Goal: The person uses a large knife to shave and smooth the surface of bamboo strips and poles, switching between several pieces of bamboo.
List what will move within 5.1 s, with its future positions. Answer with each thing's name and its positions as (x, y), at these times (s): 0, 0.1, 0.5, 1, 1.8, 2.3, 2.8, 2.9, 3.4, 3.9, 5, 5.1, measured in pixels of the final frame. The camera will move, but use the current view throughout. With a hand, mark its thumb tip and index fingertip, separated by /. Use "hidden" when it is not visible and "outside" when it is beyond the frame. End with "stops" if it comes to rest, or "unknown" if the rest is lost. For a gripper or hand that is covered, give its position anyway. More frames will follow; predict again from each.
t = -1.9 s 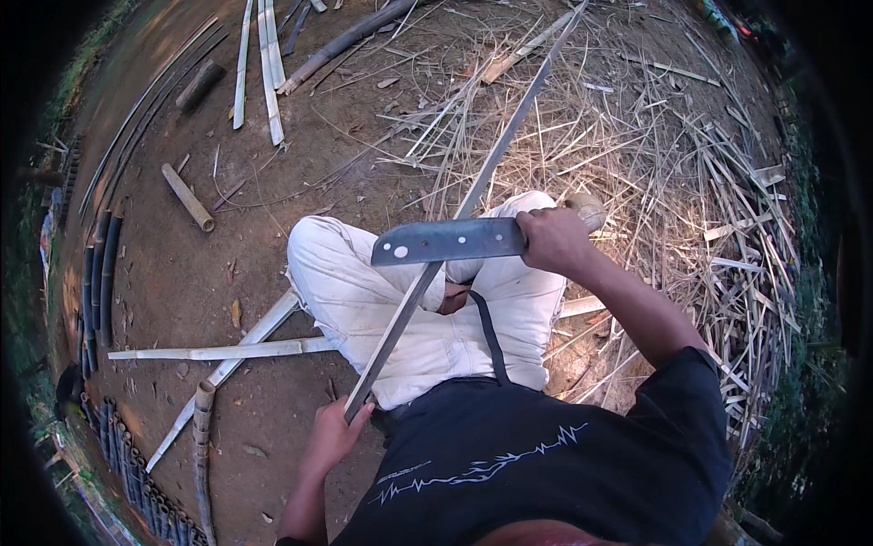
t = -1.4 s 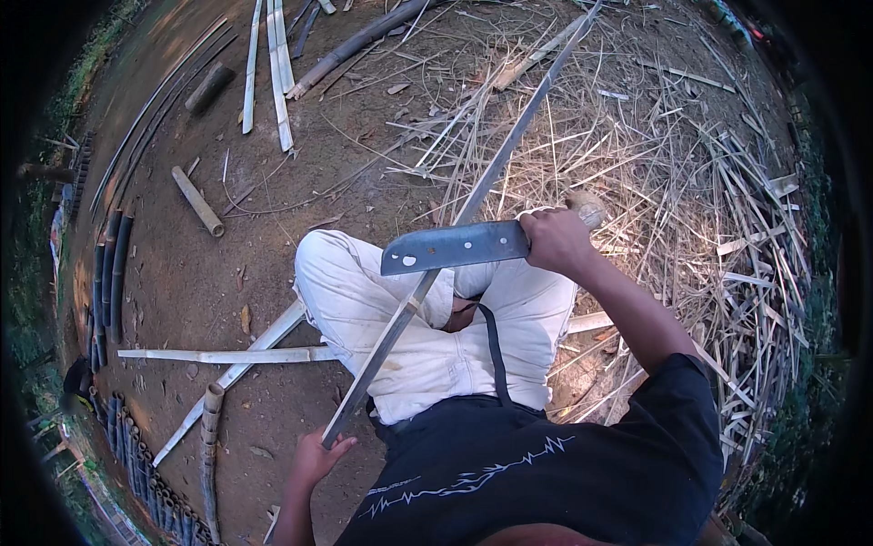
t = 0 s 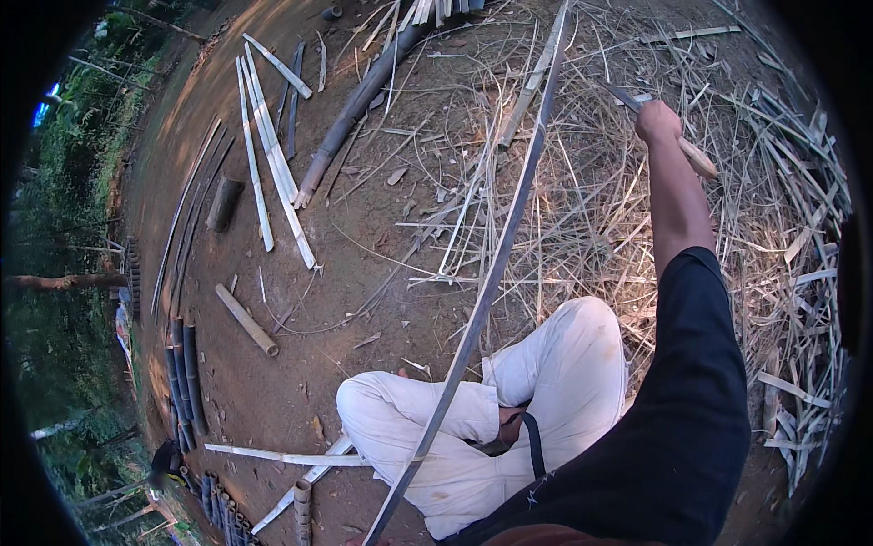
large knife with perforated blade and wooden handle: (641, 109) (645, 140) (646, 340) (497, 439) (479, 421) (525, 346) (539, 287) (559, 240) (513, 350) (520, 305) hidden hidden
long split bamboo strip, dark outside and pale inside: (491, 280) (494, 274) (525, 224) (468, 295) (450, 381) (467, 381) (471, 383) (484, 372) (475, 349) (504, 325) (469, 443) (471, 452)
left hand: (396, 540)/(387, 538) (397, 537)/(388, 531) outside/(430, 532) (410, 494)/(403, 482) (397, 531)/(392, 523) (419, 545)/(408, 545) outside outside outside outside (426, 545)/(419, 536) outside/(424, 538)
right hand: (644, 127)/(648, 125) (656, 161)/(661, 161) (641, 371)/(646, 374) (536, 453)/(546, 442) (528, 433)/(531, 425) (564, 371)/(573, 363) (582, 310)/(592, 301) (594, 264)/(607, 257) (573, 343)/(572, 330) (577, 304)/(577, 292) (637, 166)/(641, 172) (631, 188)/(638, 187)

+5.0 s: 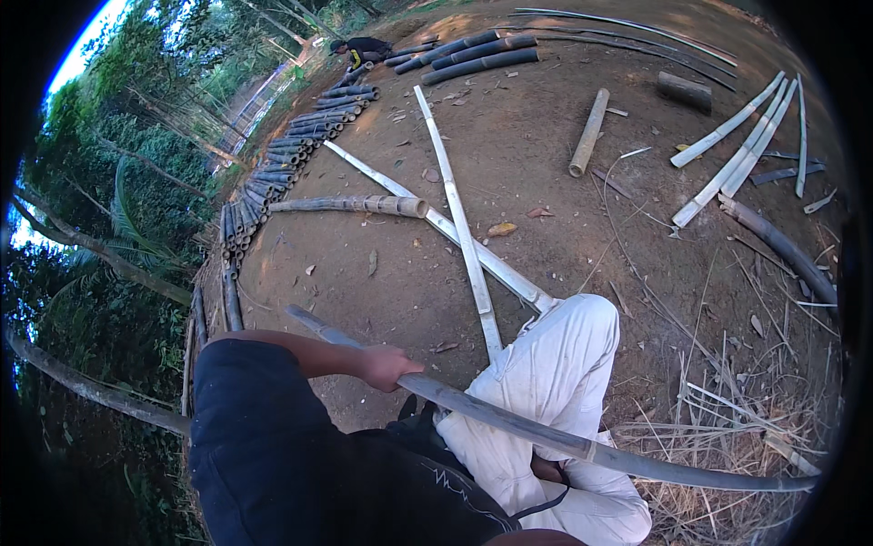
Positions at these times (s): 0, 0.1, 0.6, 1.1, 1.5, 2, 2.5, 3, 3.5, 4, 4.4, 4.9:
long split bamboo strip, dark outside and pale inside: (532, 430) (525, 435) (539, 393) (548, 454) (577, 463) (728, 463) (712, 451) (723, 467) (711, 475) (675, 488) (663, 486) (663, 486)
left hand: (398, 387)/(409, 378) (397, 395)/(408, 385) (426, 358)/(438, 347) (406, 410)/(415, 394) (396, 398)/(404, 379) (552, 449)/(564, 411) (430, 377)/(434, 348) (551, 434)/(563, 410) (554, 463)/(554, 457) (499, 431)/(519, 412) outside/(554, 529) outside/(558, 541)
right hand: outside outside outside (684, 481)/(683, 471) (675, 489)/(678, 478) (684, 453)/(678, 440) (699, 433)/(693, 432) outside/(675, 542) outside outside outside outside

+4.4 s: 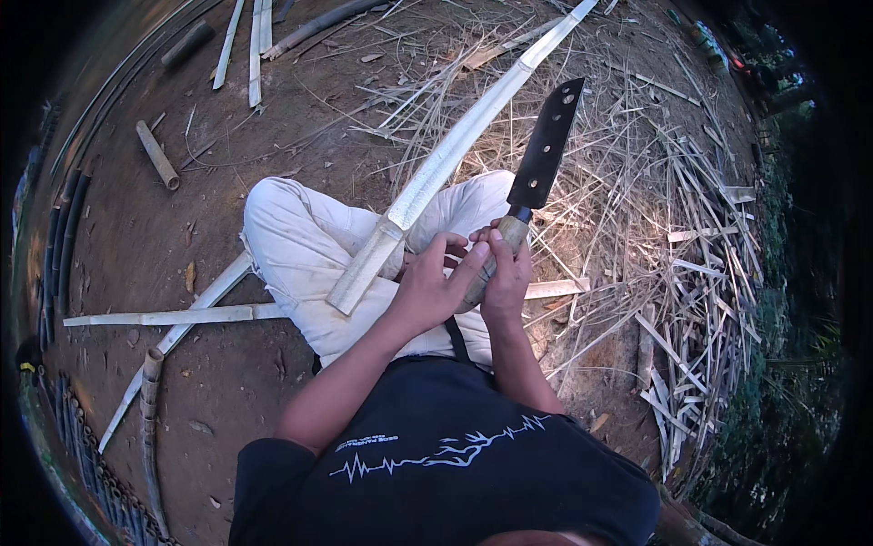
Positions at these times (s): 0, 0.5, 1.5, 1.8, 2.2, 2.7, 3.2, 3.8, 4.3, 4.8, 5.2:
large knife with perforated blade and wooden handle: (532, 184) (525, 170) (518, 189) (512, 183) (508, 183) (495, 191) (429, 226) (447, 216) (492, 157) (535, 123) (524, 105)
long split bamboo strip, dark outside and pale inside: (457, 145) (457, 145) (457, 145) (457, 145) (454, 151) (456, 152) (472, 151) (483, 142) (475, 181) (456, 180) (446, 168)
left hand: (477, 251)/(462, 246) (497, 260)/(472, 235) (490, 293)/(475, 259) (479, 300)/(461, 253) (384, 277)/(359, 253) (368, 276)/(389, 265) (392, 276)/(411, 289) (400, 284)/(417, 290) (395, 326)/(414, 330) (349, 375)/(362, 380) (318, 385)/(331, 394)
right hand: (493, 234)/(495, 223) (527, 207)/(496, 186) (510, 225)/(502, 221) (502, 224)/(500, 221) (503, 236)/(502, 231) (480, 263)/(492, 259) (481, 270)/(492, 249) (514, 223)/(515, 216) (539, 188)/(545, 186) (560, 154)/(566, 153) (545, 140)/(550, 141)

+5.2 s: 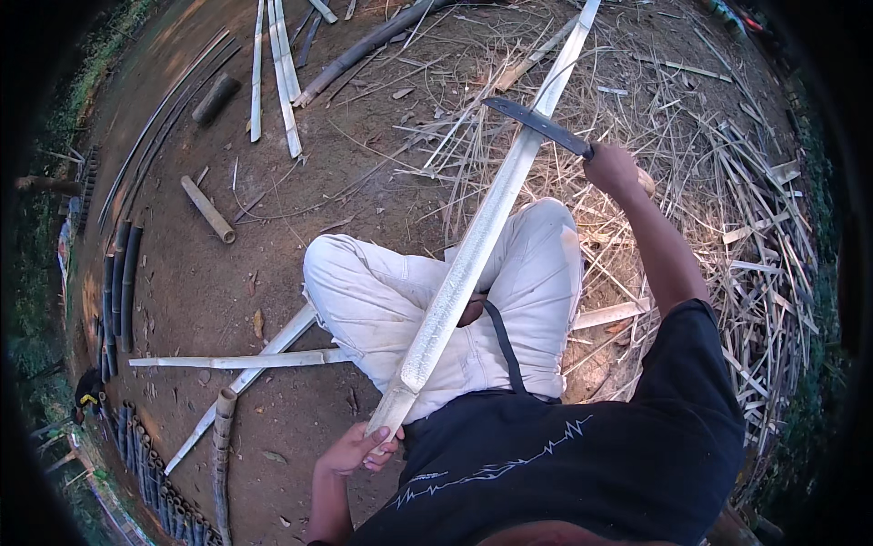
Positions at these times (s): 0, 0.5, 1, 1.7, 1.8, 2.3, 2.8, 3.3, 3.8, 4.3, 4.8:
large knife with perforated blade and wooden handle: (562, 136) (604, 130) (579, 247) (560, 183) (563, 191) (560, 157) (531, 217) (479, 257) (507, 259) (522, 257) (570, 192)
long split bamboo strip, dark outside and pale inside: (494, 212) (495, 224) (488, 190) (508, 202) (514, 203) (511, 142) (532, 117) (497, 145) (504, 165) (518, 173) (527, 212)
left hand: (387, 431)/(399, 437) (370, 458)/(381, 464) (358, 430)/(372, 432) (390, 440)/(387, 426) (391, 445)/(389, 427) (413, 401)/(404, 388) (463, 301)/(467, 299) (421, 279)/(441, 288) (443, 301)/(457, 314) (464, 315)/(481, 328) (488, 325)/(502, 337)
right hand: (589, 163)/(594, 162) (608, 159)/(616, 160) (574, 284)/(584, 289) (513, 199)/(520, 204) (516, 206)/(523, 207) (530, 161)/(533, 163) (514, 270)/(528, 273) (512, 302)/(529, 290) (541, 290)/(551, 282) (561, 275)/(566, 267) (596, 229)/(602, 224)

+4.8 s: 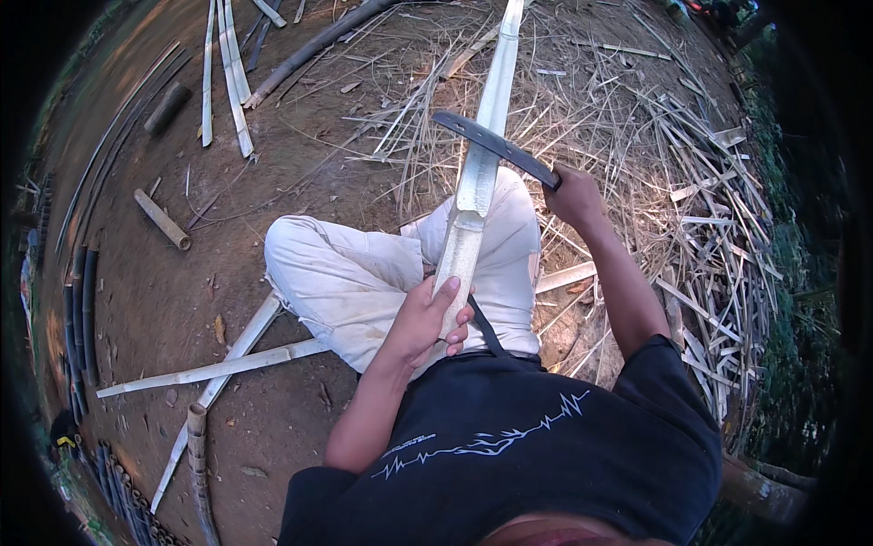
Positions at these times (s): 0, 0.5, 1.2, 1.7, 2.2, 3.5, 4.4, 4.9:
large knife with perforated blade and wooden handle: (518, 157) (497, 139) (497, 101) (496, 73) (482, 70) (567, 311) (563, 306) hidden
long split bamboo strip, dark outside and pale inside: (482, 164) (447, 178) (441, 176) (428, 160) (417, 156) (412, 143) (443, 139) (475, 104)
left hand: (457, 275)/(472, 288) (409, 312)/(425, 328) (382, 380)/(395, 392) (354, 405)/(367, 417) (353, 392)/(366, 404) (356, 393)/(359, 401) (377, 417)/(375, 407) (428, 281)/(431, 294)
right hand: (547, 187)/(552, 183) (530, 169)/(538, 168) (527, 139)/(534, 136) (521, 112)/(528, 113) (506, 112)/(512, 110) (552, 333)/(562, 333) (432, 170)/(414, 188) (490, 110)/(482, 123)

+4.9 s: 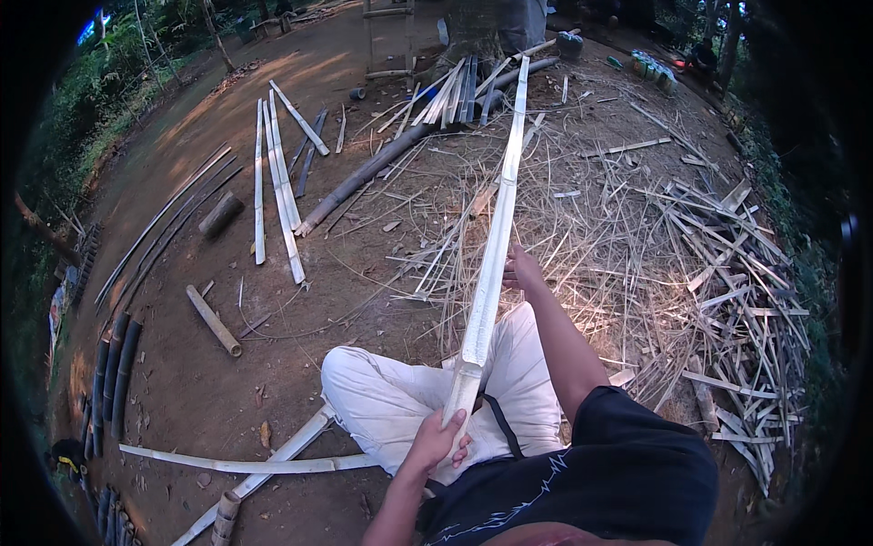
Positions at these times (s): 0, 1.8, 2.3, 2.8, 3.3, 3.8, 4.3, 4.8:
large knife with perforated blade and wooden handle: hidden (486, 375) (486, 322) (488, 303) (493, 299) (463, 336) (490, 299) (472, 364)
long split bamboo strip, dark outside and pale inside: (496, 253) (484, 287) (481, 279) (484, 269) (492, 269) (480, 274) (485, 267) (489, 273)
left hand: (463, 409)/(466, 419) (467, 385)/(476, 387) (465, 374)/(472, 381) (469, 364)/(480, 371) (479, 371)/(489, 380) (464, 369)/(475, 379) (470, 366)/(479, 380) (477, 382)/(484, 394)
right hand: (511, 248)/(505, 260) (530, 391)/(540, 373) (524, 359)/(536, 346) (530, 336)/(543, 326) (540, 317)/(549, 306) (515, 360)/(523, 348) (539, 316)/(547, 307) (531, 355)/(537, 344)

